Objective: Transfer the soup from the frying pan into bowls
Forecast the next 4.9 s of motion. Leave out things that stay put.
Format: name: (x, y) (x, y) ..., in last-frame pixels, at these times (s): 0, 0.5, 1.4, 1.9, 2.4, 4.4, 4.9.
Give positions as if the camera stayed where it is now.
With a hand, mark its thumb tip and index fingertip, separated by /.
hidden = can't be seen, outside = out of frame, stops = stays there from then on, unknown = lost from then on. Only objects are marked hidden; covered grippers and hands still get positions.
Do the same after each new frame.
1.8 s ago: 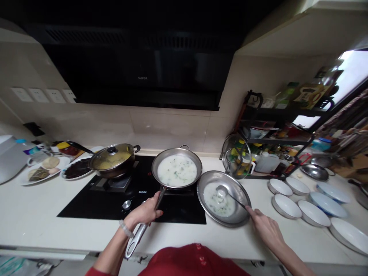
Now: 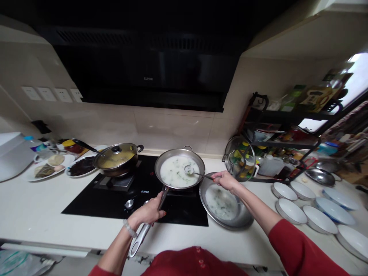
long-handled metal ladle: (199, 173) (232, 193) (200, 171) (194, 173) (198, 176) (193, 174) (197, 175)
right hand: (215, 181)/(211, 179) (251, 205)/(244, 202) (212, 180)/(208, 176) (208, 179)/(204, 177) (213, 182)/(208, 180) (205, 179)/(202, 177) (210, 181)/(206, 179)

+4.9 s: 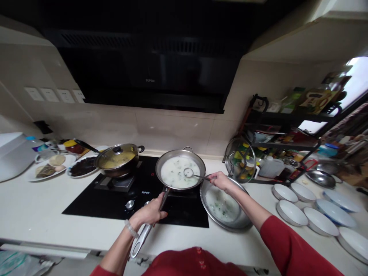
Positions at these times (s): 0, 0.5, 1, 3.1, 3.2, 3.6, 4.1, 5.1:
long-handled metal ladle: (198, 176) (214, 184) (231, 193) hidden (200, 177) (221, 181) (236, 202) (193, 173)

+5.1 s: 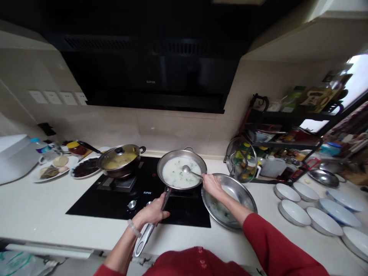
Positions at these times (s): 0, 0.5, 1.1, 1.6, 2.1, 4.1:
long-handled metal ladle: (194, 172) (196, 176) (200, 177) (226, 183) (235, 200) (200, 177)
right hand: (205, 181)/(201, 178) (209, 181)/(205, 178) (215, 182)/(211, 181) (247, 195)/(240, 191) (262, 226)/(249, 214) (213, 183)/(209, 181)

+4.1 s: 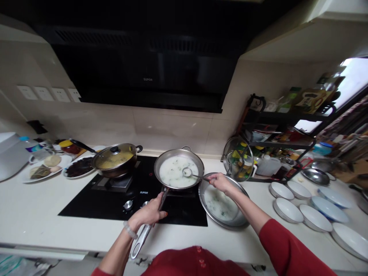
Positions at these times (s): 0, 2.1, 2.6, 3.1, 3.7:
long-handled metal ladle: (197, 176) hidden (197, 176) (220, 183) (229, 184)

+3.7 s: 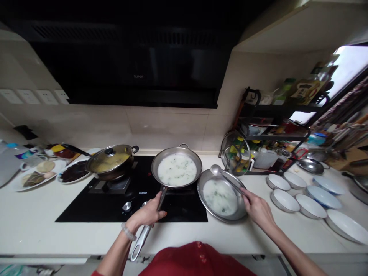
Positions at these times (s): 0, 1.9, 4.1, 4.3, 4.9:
long-handled metal ladle: (227, 179) (220, 180) hidden (196, 174) (229, 192)
right hand: (245, 197)/(239, 189) (238, 190)/(232, 187) unknown

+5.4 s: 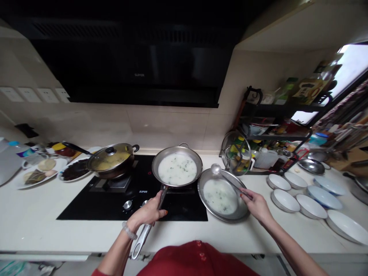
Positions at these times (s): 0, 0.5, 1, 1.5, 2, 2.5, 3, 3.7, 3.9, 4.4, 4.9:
long-handled metal ladle: (227, 179) (195, 168) (193, 170) (195, 171) (223, 182) (234, 189) (198, 171) (193, 172) (194, 172) (196, 173) (226, 184)
right hand: (242, 193)/(237, 189) (207, 177)/(203, 173) (205, 175)/(202, 174) (208, 178)/(205, 175) (240, 192)/(235, 188) (251, 207)/(246, 200) (212, 180)/(207, 175) (206, 177)/(202, 175) unknown

